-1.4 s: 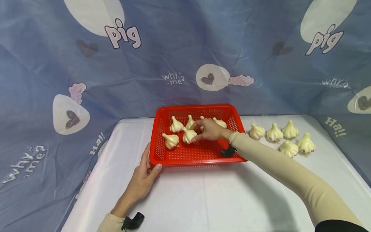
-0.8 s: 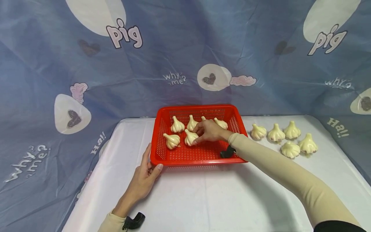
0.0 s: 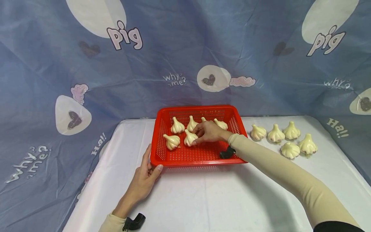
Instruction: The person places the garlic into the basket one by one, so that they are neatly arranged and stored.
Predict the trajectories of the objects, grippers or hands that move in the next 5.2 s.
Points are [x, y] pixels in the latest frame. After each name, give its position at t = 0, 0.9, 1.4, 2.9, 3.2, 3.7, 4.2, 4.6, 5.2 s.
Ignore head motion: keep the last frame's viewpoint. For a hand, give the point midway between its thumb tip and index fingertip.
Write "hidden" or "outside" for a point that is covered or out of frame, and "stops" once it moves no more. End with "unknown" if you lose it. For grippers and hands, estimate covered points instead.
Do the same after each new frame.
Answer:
white garlic bulb: [290, 151] [290, 151] [290, 151] [290, 151] [290, 151] [290, 151] [289, 152] [288, 151] [283, 141]
right hand: [189, 139] [188, 139] [195, 133] [285, 137] [289, 143] [286, 150] [285, 152] [284, 150] [279, 143]

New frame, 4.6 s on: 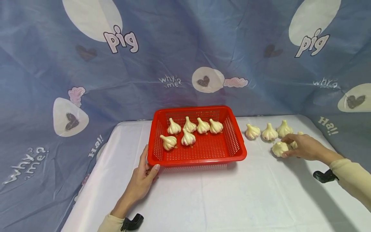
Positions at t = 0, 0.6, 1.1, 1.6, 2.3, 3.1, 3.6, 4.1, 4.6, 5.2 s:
white garlic bulb: [281, 149] [275, 139] [262, 129] [250, 121] [231, 119] [213, 124] [205, 128] [205, 132] [205, 135] [204, 137]
right hand: [277, 148] [272, 141] [260, 131] [248, 123] [229, 120] [211, 125] [204, 129] [204, 133] [203, 136] [202, 139]

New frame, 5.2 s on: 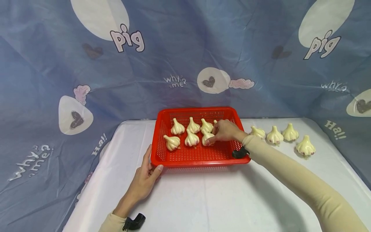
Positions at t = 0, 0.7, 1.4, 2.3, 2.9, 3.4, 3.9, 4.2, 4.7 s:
right hand: [206, 140] [206, 141] [207, 141] [211, 133] [242, 122] [281, 123] [302, 137] [305, 145] [302, 148]

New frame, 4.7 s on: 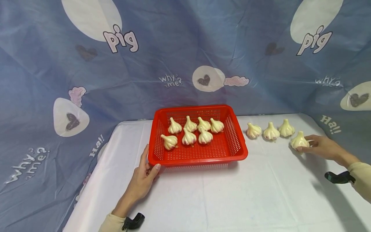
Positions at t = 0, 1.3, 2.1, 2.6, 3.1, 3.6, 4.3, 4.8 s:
white garlic bulb: [300, 142] [284, 126] [250, 118] [232, 119] [222, 125] [219, 126] [218, 128] [220, 132]
right hand: [298, 143] [281, 128] [248, 120] [231, 122] [220, 127] [217, 128] [218, 130] [218, 134]

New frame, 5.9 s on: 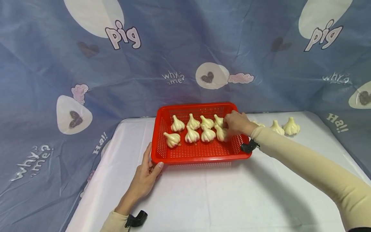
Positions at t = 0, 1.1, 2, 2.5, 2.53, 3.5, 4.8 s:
right hand: [221, 136] [221, 137] [229, 125] [256, 127] [256, 127] [255, 131] [254, 132]

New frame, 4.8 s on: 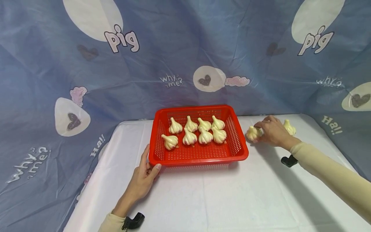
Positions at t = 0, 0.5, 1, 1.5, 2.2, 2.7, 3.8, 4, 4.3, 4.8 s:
white garlic bulb: [253, 133] [251, 130] [249, 124] [243, 119] [220, 121] [204, 130] [182, 144] [178, 144] [176, 145] [174, 148]
right hand: [251, 134] [248, 133] [245, 127] [240, 122] [218, 124] [203, 133] [180, 145] [176, 146] [174, 147] [173, 150]

